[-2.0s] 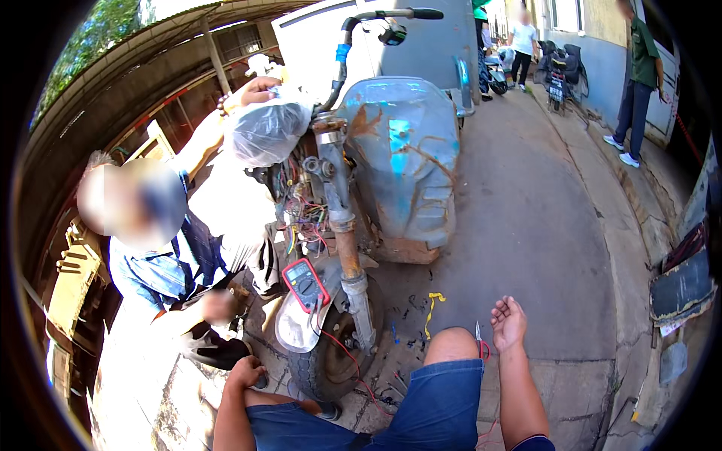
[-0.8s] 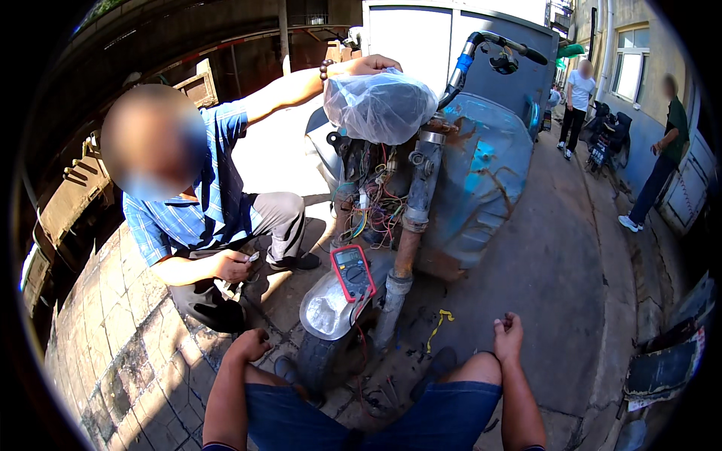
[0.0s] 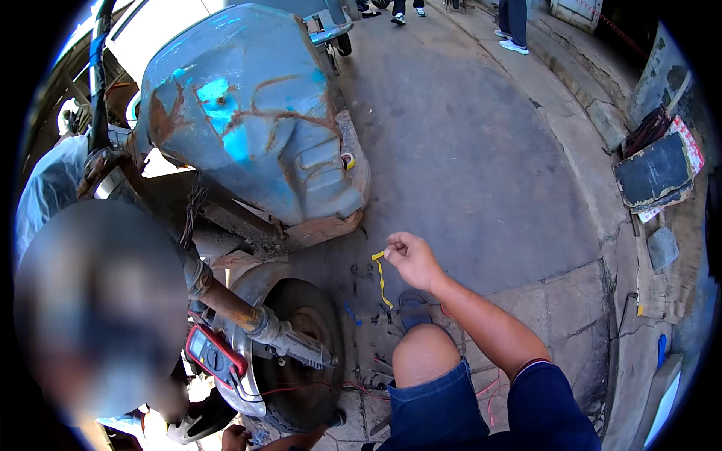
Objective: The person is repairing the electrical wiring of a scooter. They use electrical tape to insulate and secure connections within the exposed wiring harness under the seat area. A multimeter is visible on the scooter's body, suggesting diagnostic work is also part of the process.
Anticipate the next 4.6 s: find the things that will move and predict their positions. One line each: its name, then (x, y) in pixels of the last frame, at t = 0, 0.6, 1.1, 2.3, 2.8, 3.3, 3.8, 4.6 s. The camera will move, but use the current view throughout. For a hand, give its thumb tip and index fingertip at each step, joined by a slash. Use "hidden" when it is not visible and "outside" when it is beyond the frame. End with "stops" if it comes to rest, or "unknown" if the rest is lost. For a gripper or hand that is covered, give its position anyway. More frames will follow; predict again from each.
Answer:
roll of black electrical tape: (347, 161) hidden hidden outside outside outside outside outside
left hand: (248, 432)/(247, 428) (255, 437)/(257, 438) (254, 436)/(259, 438) outside outside outside outside outside
right hand: (387, 251)/(388, 242) (359, 170)/(353, 163) (346, 173)/(345, 164) outside outside outside outside outside

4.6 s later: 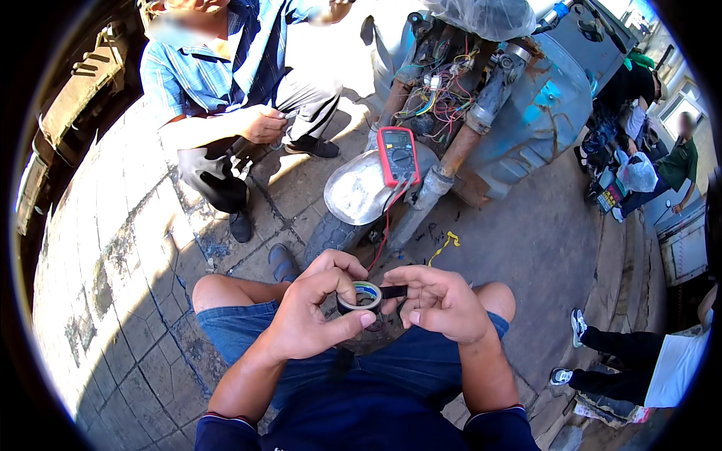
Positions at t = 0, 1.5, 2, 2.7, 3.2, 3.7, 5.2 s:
roll of black electrical tape: (360, 299) hidden (366, 171) (367, 178) stops
short strip of black tape: (394, 292) (393, 324) (411, 304) (438, 271) (429, 275) (432, 299) (419, 296)
left hand: (369, 321)/(348, 306) (320, 199)/(317, 202) (381, 186)/(366, 153) (400, 257)/(399, 223) (409, 293)/(401, 278) (415, 297)/(422, 300) (398, 292)/(402, 294)
right hand: (413, 310)/(389, 278) (379, 327)/(381, 324) (398, 303)/(393, 302) (446, 265)/(402, 269) (451, 268)/(393, 262) (441, 312)/(401, 257) (426, 306)/(395, 257)

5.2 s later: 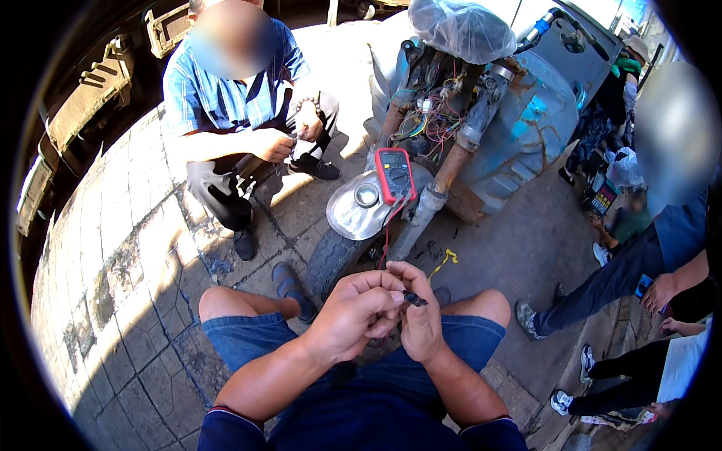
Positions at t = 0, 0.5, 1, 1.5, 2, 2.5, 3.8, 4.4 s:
short strip of black tape: (414, 299) (408, 297) (406, 293) (390, 297) (410, 283) (441, 283) (438, 293) (428, 303)
left hand: (395, 294)/(399, 296) (395, 292)/(395, 293) (387, 303)/(385, 304) (373, 302)/(376, 305) (388, 293)/(390, 285) (416, 302)/(413, 286) (411, 302)/(413, 298) (408, 297)/(406, 298)
right hand: (420, 306)/(392, 266) (416, 301)/(391, 268) (423, 281)/(392, 265) (396, 302)/(381, 292) (409, 287)/(403, 283) (441, 287)/(434, 282) (433, 297)/(433, 293) (423, 304)/(424, 299)

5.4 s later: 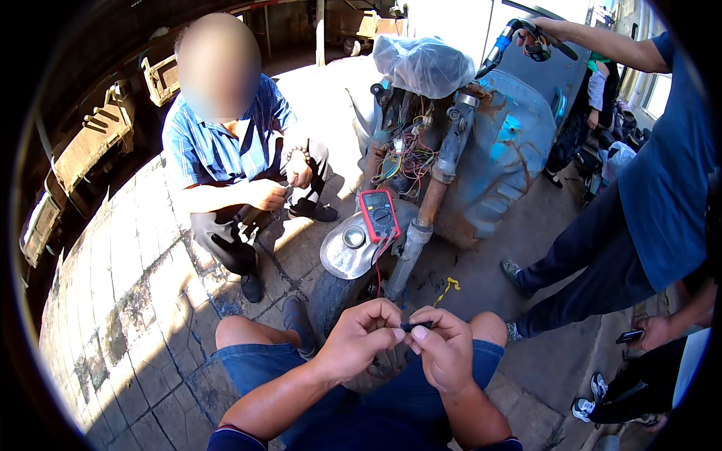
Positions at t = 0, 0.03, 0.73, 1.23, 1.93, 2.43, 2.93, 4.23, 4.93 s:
short strip of black tape: (416, 327) (416, 324) (417, 168) (431, 125) (411, 107) (412, 122) (413, 124) hidden hidden
left hand: (401, 332)/(398, 328) (400, 329)/(397, 326) (373, 157)/(375, 152) (405, 124)/(398, 122) (407, 123)/(409, 120) (406, 124)/(406, 120) (408, 125)/(406, 123) (407, 126)/(409, 122) (414, 125)/(408, 122)
right hand: (418, 331)/(411, 324) (418, 330)/(411, 322) (420, 169)/(414, 166) (434, 125)/(428, 128) (408, 107)/(405, 112) (417, 116)/(414, 118) (415, 118)/(413, 120) (411, 118)/(411, 121) (415, 117)/(418, 124)

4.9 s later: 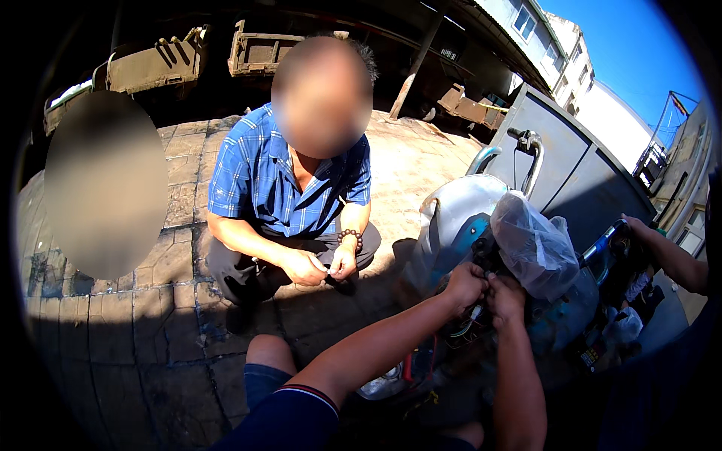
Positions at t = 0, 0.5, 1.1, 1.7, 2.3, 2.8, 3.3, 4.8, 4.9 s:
left hand: (488, 282)/(483, 275) (483, 282)/(486, 278) (486, 274)/(487, 279) (491, 271)/(489, 275) (480, 273)/(481, 277) (478, 266)/(478, 272) (487, 273)/(488, 281) (475, 260)/(466, 259) (446, 270)/(436, 260)
right hand: (492, 272)/(492, 282) (493, 279)/(487, 273) (496, 277)/(493, 280) (499, 272)/(496, 274) (484, 269)/(481, 274) (484, 263)/(481, 267) (505, 270)/(498, 270) (453, 406)/(442, 404) (441, 420)/(425, 424)

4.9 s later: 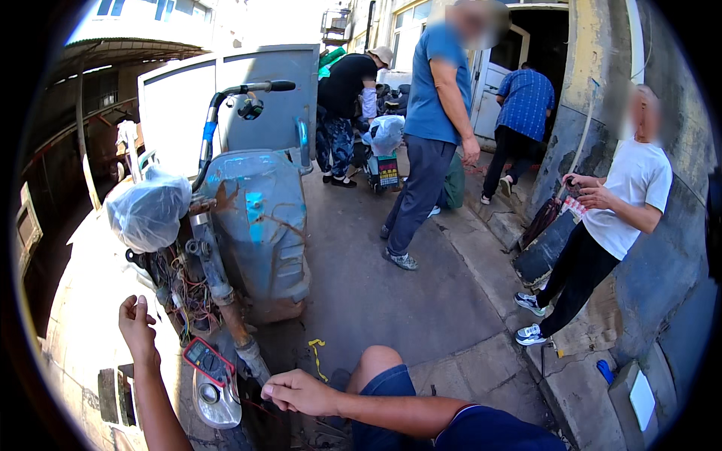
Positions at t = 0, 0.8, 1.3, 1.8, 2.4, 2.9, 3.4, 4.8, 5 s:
roll of black electrical tape: (210, 393) (210, 393) (215, 396) (221, 399) (285, 443) outside outside (208, 436) (214, 394)
short strip of black tape: hidden hidden hidden hidden hidden hidden (313, 450) outside (321, 448)
left hand: (145, 296)/(141, 296) (199, 402)/(183, 390) (208, 371)/(204, 371) (235, 408)/(228, 399) outside outside outside (214, 432)/(206, 431) (228, 394)/(197, 379)
right hand: (268, 385)/(270, 398) (300, 399)/(298, 411) (332, 388)/(326, 399) (306, 403)/(306, 411) (325, 434)/(315, 410) (309, 440)/(307, 434) (326, 442)/(316, 437) outside outside

